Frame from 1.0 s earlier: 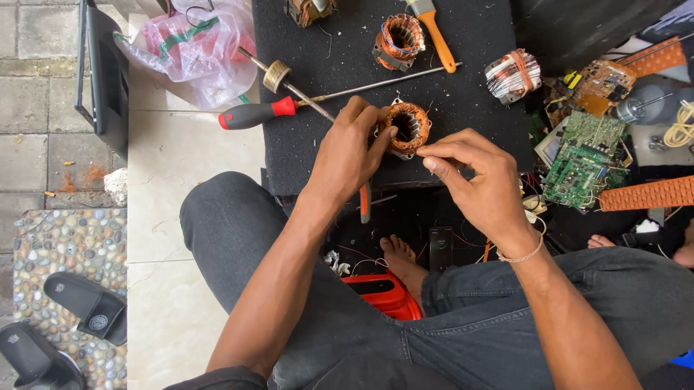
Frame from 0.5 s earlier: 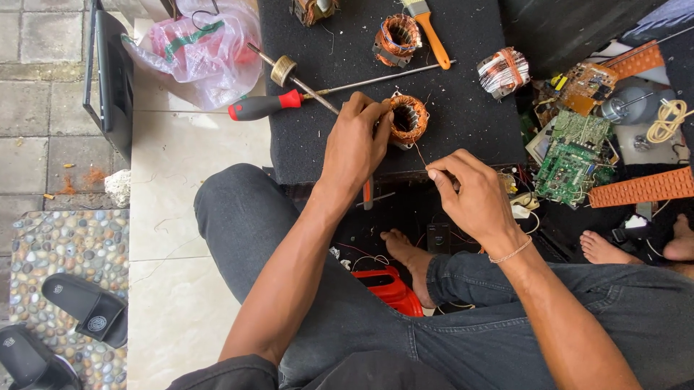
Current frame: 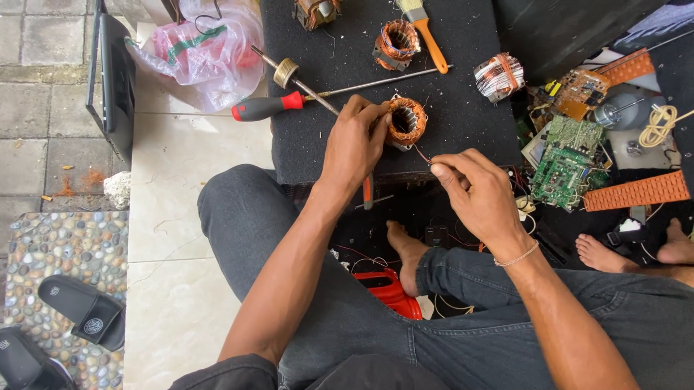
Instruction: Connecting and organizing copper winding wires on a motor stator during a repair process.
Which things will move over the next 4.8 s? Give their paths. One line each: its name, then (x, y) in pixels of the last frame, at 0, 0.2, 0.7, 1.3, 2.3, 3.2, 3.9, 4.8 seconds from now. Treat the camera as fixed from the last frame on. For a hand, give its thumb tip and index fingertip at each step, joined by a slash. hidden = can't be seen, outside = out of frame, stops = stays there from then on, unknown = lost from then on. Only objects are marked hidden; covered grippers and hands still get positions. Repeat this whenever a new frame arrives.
thin copper lead wire: (423, 156) (426, 154) (413, 154) (414, 145) (416, 142) (405, 147) hidden hidden
left hand: (390, 117)/(388, 110) (389, 116)/(389, 110) (389, 116)/(386, 108) (390, 117)/(385, 107) (393, 115)/(397, 98) (395, 120)/(401, 110) (407, 139)/(409, 136) (405, 136)/(395, 144)
right hand: (437, 165)/(432, 161) (446, 158)/(440, 158) (411, 171)/(416, 160) (418, 149)/(419, 142) (423, 146)/(417, 139) (411, 151)/(413, 143) stops

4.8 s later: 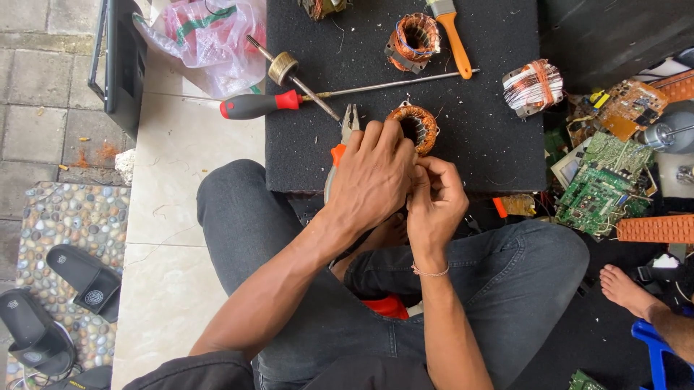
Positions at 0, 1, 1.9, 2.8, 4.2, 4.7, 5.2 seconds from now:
thin copper lead wire: hidden (410, 168) (423, 167) (423, 169) (424, 167) (409, 165) (417, 165)
left hand: (410, 154)/(399, 160) (407, 143)/(397, 134) (396, 127)/(403, 106) (395, 123)/(401, 105) (411, 149)/(400, 108) stops
right hand: (419, 163)/(416, 163) (417, 176)/(414, 174) (443, 169)/(441, 163) (445, 123)/(448, 111) (444, 171)/(441, 160) (413, 173)/(408, 174) (421, 166)/(424, 165)

